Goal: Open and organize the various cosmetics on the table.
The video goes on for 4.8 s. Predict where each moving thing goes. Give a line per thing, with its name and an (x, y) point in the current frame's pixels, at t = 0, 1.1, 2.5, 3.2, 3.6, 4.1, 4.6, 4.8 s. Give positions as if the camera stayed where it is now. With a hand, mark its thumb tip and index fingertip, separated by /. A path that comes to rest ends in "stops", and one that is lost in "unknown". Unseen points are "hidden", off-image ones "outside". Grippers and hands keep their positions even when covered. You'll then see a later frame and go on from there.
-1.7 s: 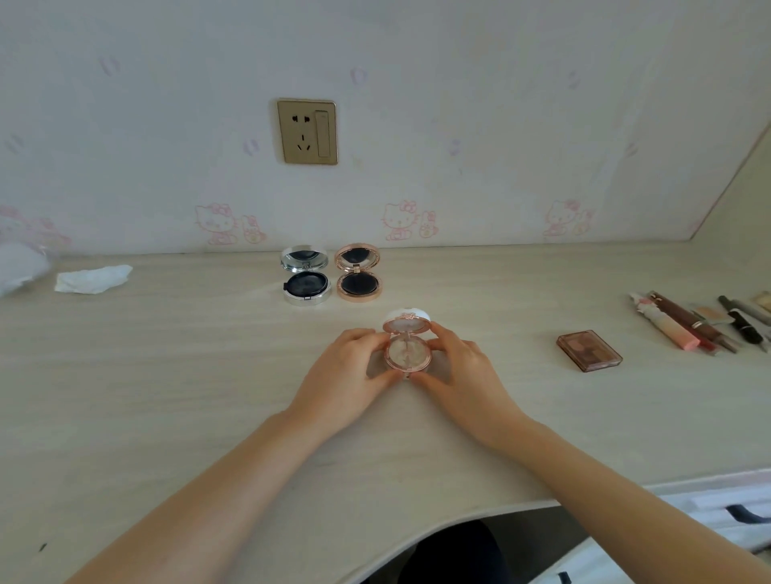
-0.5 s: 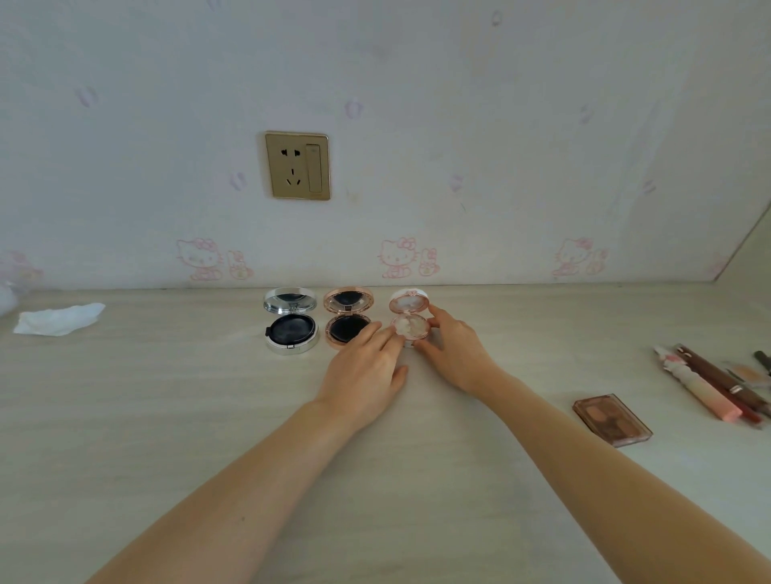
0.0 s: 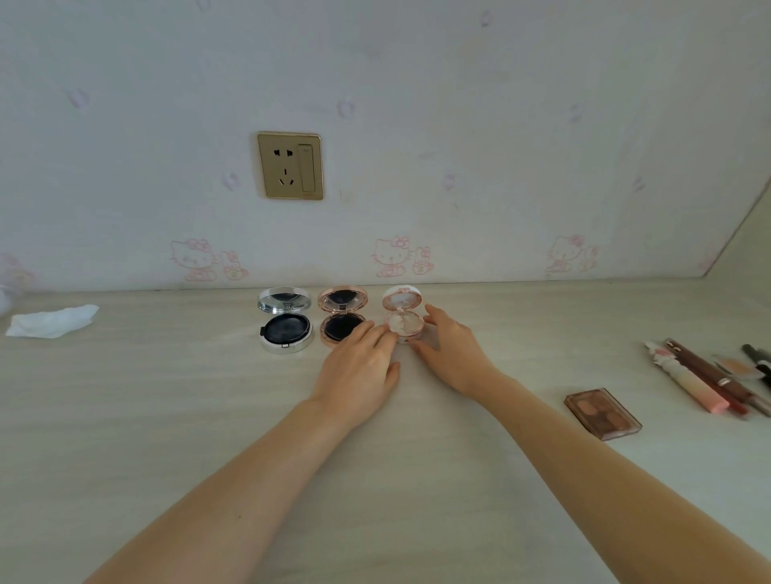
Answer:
brown four-shade eyeshadow palette: (602, 413) (603, 414) (497, 417) (373, 430) (367, 439) (362, 446) (366, 462) (366, 468)
left hand: (396, 357)/(396, 332) (593, 404)/(557, 380) (493, 405)/(482, 390) (357, 406)/(378, 410) (351, 413)/(376, 417) (343, 416)/(367, 427) (352, 490)/(353, 457) (348, 495)/(350, 464)
right hand: (412, 339)/(426, 307) (636, 406)/(629, 389) (508, 451)/(496, 385) (375, 460)/(374, 401) (362, 465)/(367, 412) (398, 402)/(381, 404) (377, 407)/(374, 422) (368, 416)/(366, 424)

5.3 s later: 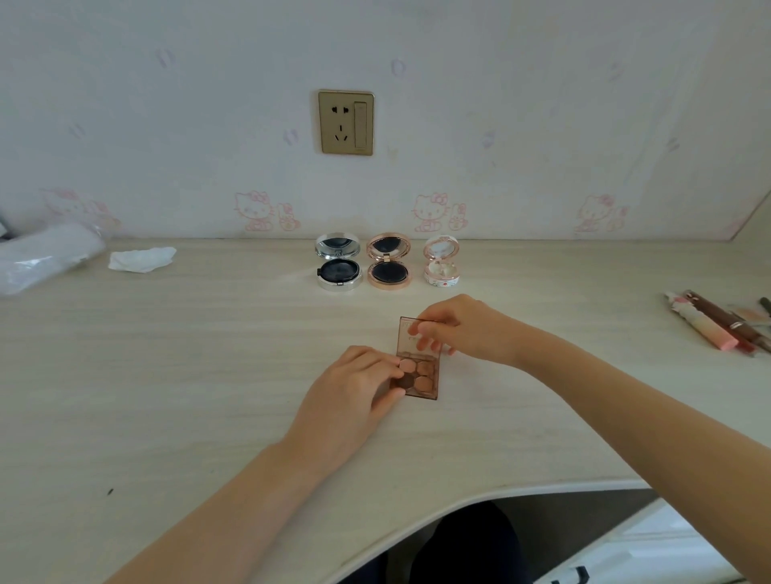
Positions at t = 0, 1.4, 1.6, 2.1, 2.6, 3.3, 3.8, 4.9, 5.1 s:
brown four-shade eyeshadow palette: (418, 371) (360, 328) (349, 316) (341, 304) stops
left hand: (403, 388)/(404, 373) (342, 343)/(350, 331) (330, 331)/(338, 322) (324, 317)/(332, 306) (322, 316)/(330, 300) (470, 345)/(474, 326) (623, 368)/(626, 352) (741, 296)/(733, 285) (739, 299)/(718, 294)
right hand: (419, 326)/(411, 335) (376, 343)/(382, 312) (364, 329)/(367, 305) (354, 313)/(356, 285) (364, 314)/(368, 288) (524, 353)/(520, 318) (694, 379)/(693, 347) (759, 309)/outside (746, 306)/(768, 324)

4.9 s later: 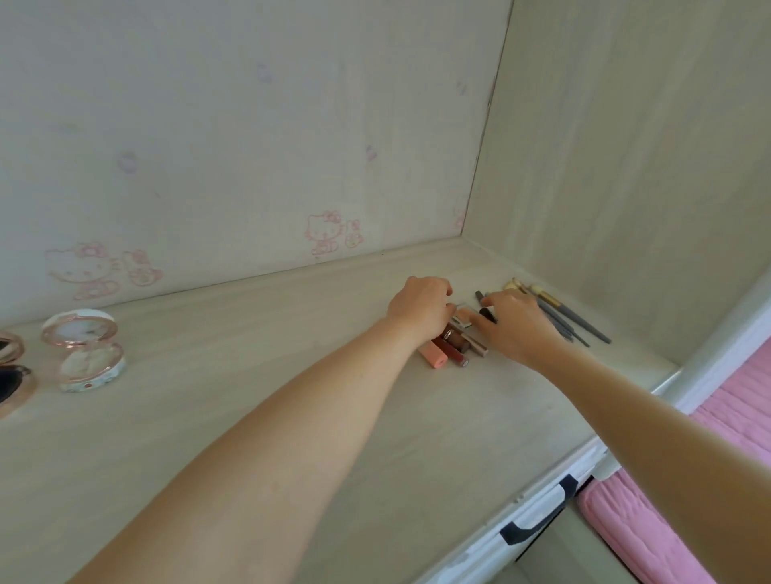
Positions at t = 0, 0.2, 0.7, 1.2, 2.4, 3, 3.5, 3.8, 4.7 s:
orange single eyeshadow in clear square case: hidden hidden (472, 309) (455, 295) outside outside outside outside outside
left hand: (450, 301)/(446, 288) (454, 302)/(442, 298) (464, 305)/(464, 299) (465, 291)/(453, 282) outside outside outside outside outside
right hand: (466, 310)/(486, 309) (458, 309)/(481, 320) (464, 312)/(480, 320) (471, 292)/(474, 290) outside outside outside outside outside

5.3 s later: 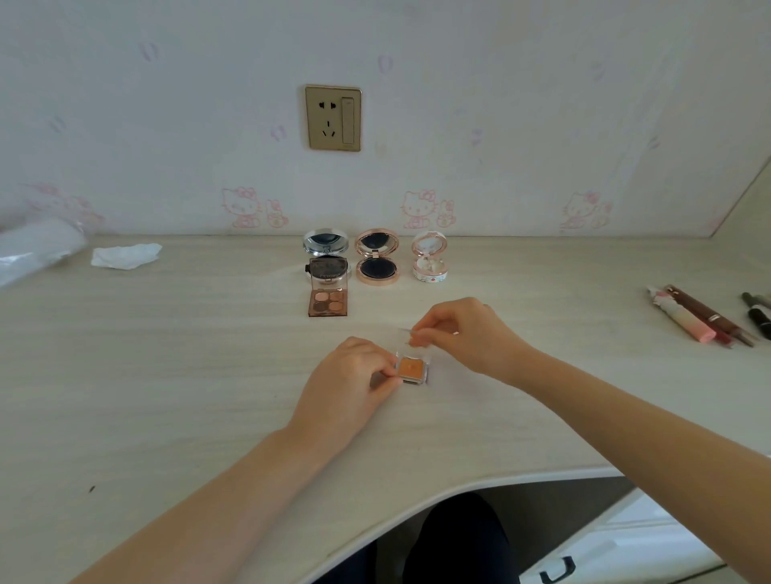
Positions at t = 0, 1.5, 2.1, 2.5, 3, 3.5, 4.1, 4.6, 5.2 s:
orange single eyeshadow in clear square case: (412, 368) (393, 316) (383, 302) stops
left hand: (398, 380)/(396, 376) (384, 317)/(380, 319) (375, 300)/(370, 304) (378, 312)/(378, 306) (506, 329)/(512, 319) (717, 357)/(721, 350) outside outside outside
right hand: (417, 334)/(414, 338) (402, 321)/(408, 287) (391, 306)/(397, 274) (407, 305)/(410, 277) (554, 347)/(547, 317) outside outside outside outside

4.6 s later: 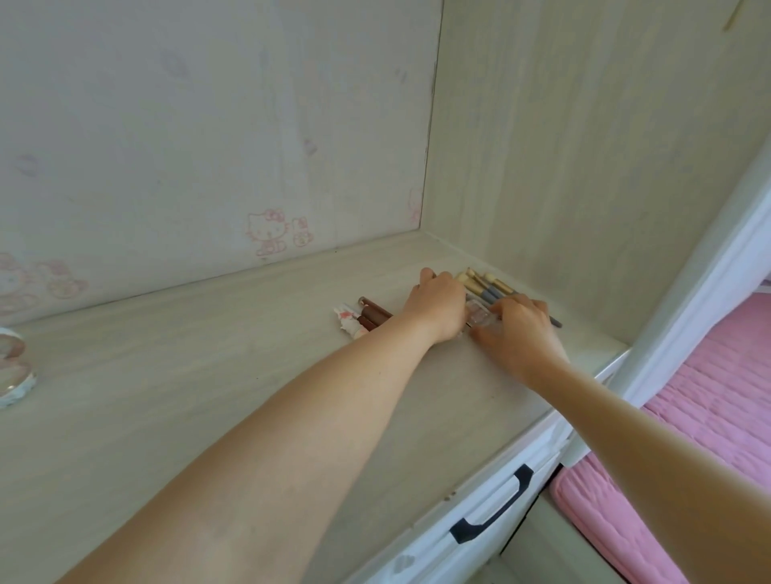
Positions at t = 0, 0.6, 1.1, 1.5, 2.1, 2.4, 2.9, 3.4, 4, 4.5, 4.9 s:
mauve single eyeshadow in clear square case: (481, 315) (452, 298) (303, 364) (86, 469) outside outside outside outside outside outside outside
left hand: (465, 303)/(455, 309) (441, 291)/(441, 290) (283, 377)/(277, 366) (50, 437)/(76, 475) outside outside outside outside outside outside outside
right hand: (474, 322)/(493, 314) (453, 318)/(470, 289) (322, 362)/(321, 348) (134, 439)/(83, 420) outside outside outside outside outside outside outside

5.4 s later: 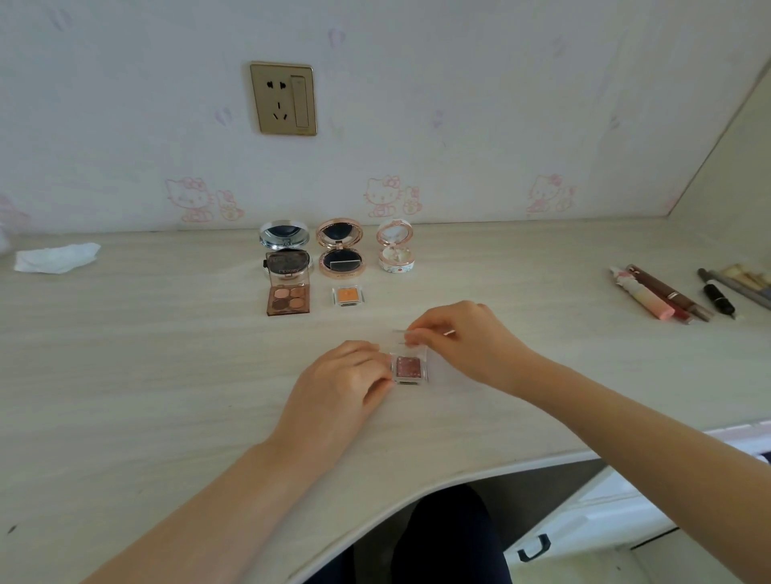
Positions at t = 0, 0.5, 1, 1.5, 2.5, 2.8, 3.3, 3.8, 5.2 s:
mauve single eyeshadow in clear square case: (408, 367) (410, 368) (412, 354) (408, 298) (406, 293) stops
brown cosmetic tube with gold band: (659, 289) (659, 289) (659, 289) (659, 289) (659, 289) (659, 289) (659, 289) (665, 290) (623, 252)
left hand: (392, 383)/(391, 381) (392, 383)/(399, 372) (397, 368)/(401, 361) (397, 298)/(394, 301) (442, 306)/(450, 296) (525, 315)/(533, 307) (635, 295)/(633, 301) (647, 268)/(628, 275) (634, 264)/(616, 239)
right hand: (411, 332)/(406, 339) (421, 333)/(415, 313) (424, 363)/(429, 310) (421, 304)/(424, 262) (494, 311)/(487, 285) (588, 326)/(580, 302) (700, 316)/(687, 304) (692, 303)/(683, 294) (624, 291)/(631, 285)

